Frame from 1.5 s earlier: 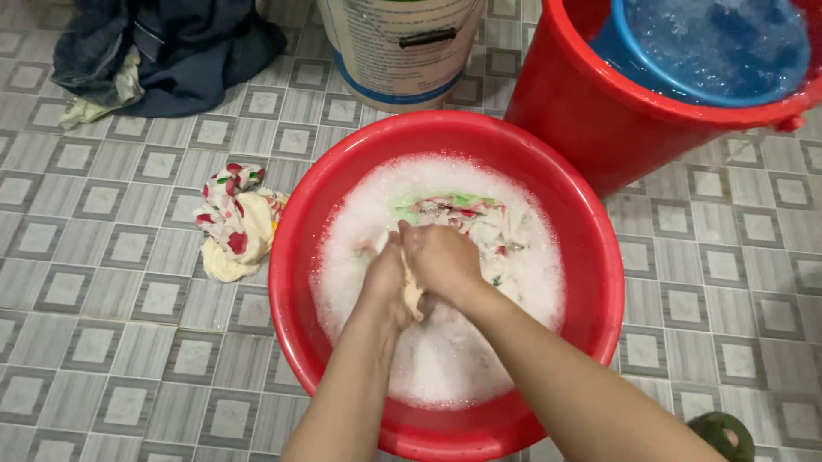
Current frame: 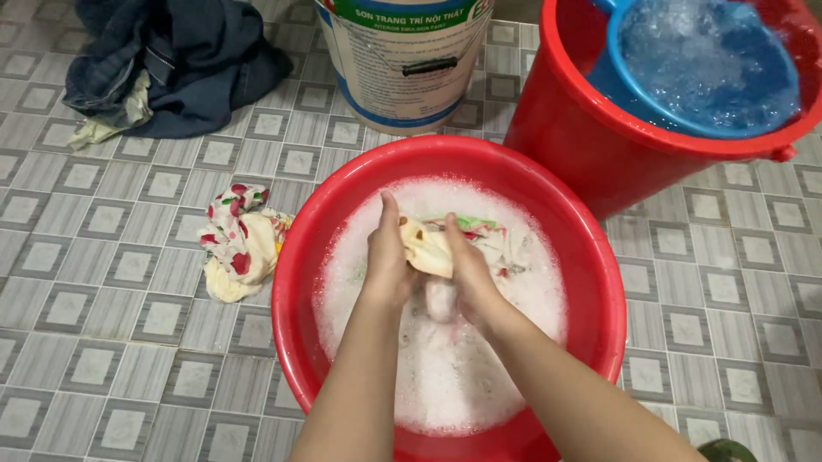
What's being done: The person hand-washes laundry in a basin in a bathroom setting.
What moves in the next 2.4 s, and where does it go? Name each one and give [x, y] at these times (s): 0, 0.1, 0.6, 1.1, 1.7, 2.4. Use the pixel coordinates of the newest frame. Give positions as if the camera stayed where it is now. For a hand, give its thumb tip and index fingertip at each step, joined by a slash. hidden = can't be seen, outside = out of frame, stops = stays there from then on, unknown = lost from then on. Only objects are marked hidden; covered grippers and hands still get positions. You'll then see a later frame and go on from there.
small cream cloth: [428, 248] [431, 252] [402, 268] [419, 251] [279, 173] [256, 217]
left hand: [388, 196]/[415, 218] [386, 210]/[409, 227] [379, 226]/[405, 226] [412, 198]/[430, 206] [294, 144]/[303, 171] [475, 195]/[453, 173]
right hand: [443, 219]/[414, 244] [464, 212]/[429, 227] [399, 237]/[406, 254] [416, 193]/[399, 200] [426, 206]/[413, 209] [464, 171]/[460, 173]

